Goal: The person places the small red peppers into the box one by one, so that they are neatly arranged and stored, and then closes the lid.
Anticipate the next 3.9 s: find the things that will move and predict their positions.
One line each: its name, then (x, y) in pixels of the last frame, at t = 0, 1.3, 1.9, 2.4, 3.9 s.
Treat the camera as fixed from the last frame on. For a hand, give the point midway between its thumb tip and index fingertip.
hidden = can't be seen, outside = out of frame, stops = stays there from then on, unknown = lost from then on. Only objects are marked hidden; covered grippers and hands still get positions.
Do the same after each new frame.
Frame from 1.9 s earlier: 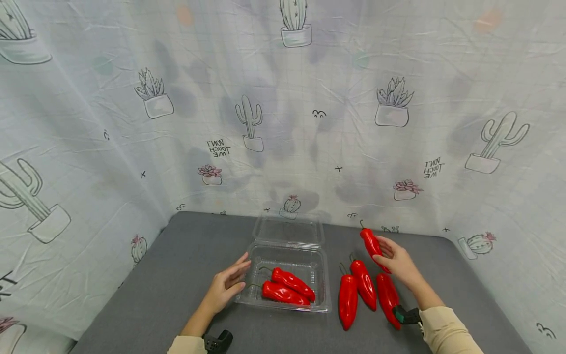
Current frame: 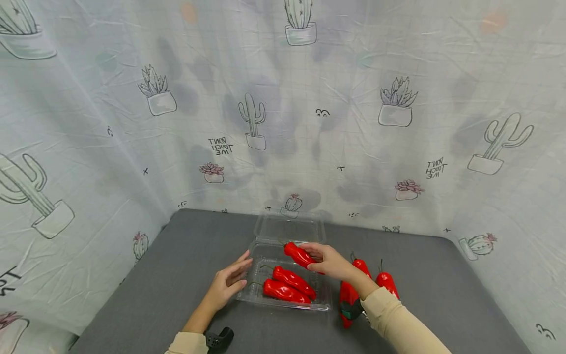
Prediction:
red pepper: (302, 258) (294, 264) stops
right hand: (300, 258) (293, 266) (293, 265) (293, 263) (346, 258)

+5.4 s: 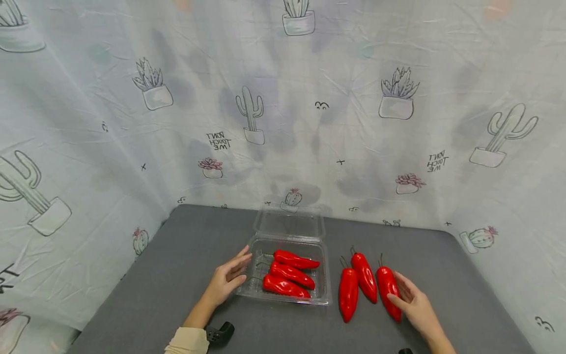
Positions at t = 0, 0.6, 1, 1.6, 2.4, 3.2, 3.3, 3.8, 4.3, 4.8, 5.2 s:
red pepper: (389, 292) (391, 292) (391, 292) (394, 289) (377, 284) (348, 277) (344, 275) (327, 267) (310, 266) (294, 269) (287, 276)
right hand: (388, 285) (389, 287) (390, 287) (393, 283) (376, 281) (347, 275) (344, 274) (325, 267) (307, 266) (291, 272) (283, 276)

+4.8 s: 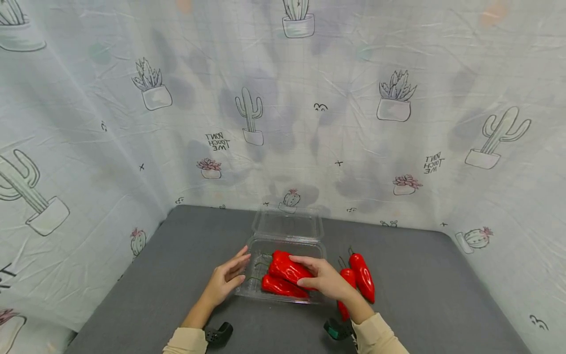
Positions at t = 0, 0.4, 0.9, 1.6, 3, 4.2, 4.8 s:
red pepper: (293, 269) (285, 276) (282, 280) stops
right hand: (290, 272) (282, 276) (278, 282) (277, 281) (323, 261) (366, 269) (360, 273)

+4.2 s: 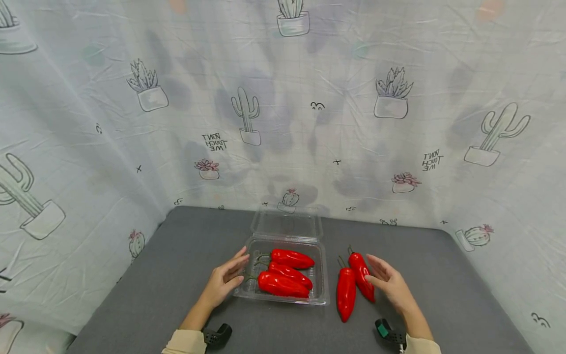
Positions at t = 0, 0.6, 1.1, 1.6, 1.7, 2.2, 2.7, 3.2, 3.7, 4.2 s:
red pepper: (362, 275) (362, 274) (362, 275) (363, 275) (364, 274) (365, 271) (363, 269) (356, 265) (343, 264) (327, 261)
right hand: (365, 268) (360, 273) (362, 272) (363, 273) (364, 273) (366, 269) (364, 267) (357, 265) (343, 265) (327, 261)

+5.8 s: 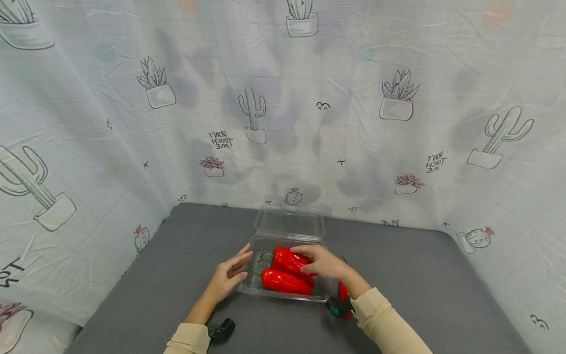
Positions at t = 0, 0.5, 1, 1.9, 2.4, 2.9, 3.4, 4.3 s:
right hand: (292, 262) (289, 266) (289, 264) (320, 262) (345, 275) (353, 282) (351, 287) (350, 287)

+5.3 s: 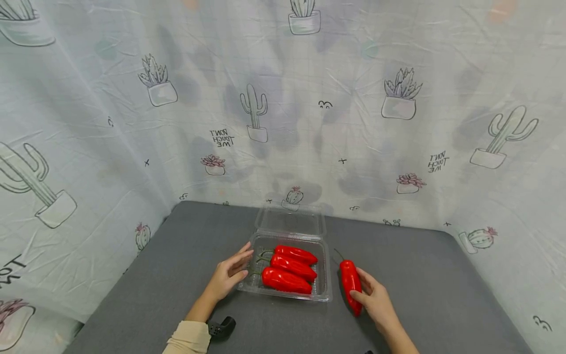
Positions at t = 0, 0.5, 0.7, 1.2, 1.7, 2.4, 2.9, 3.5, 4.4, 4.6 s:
red pepper: (351, 285) (350, 274) (349, 268) (335, 259) (321, 247) (299, 245) (294, 250) stops
right hand: (352, 283) (350, 271) (349, 265) (334, 256) (317, 244) (293, 243) (288, 248) (285, 253) (306, 230) (315, 225)

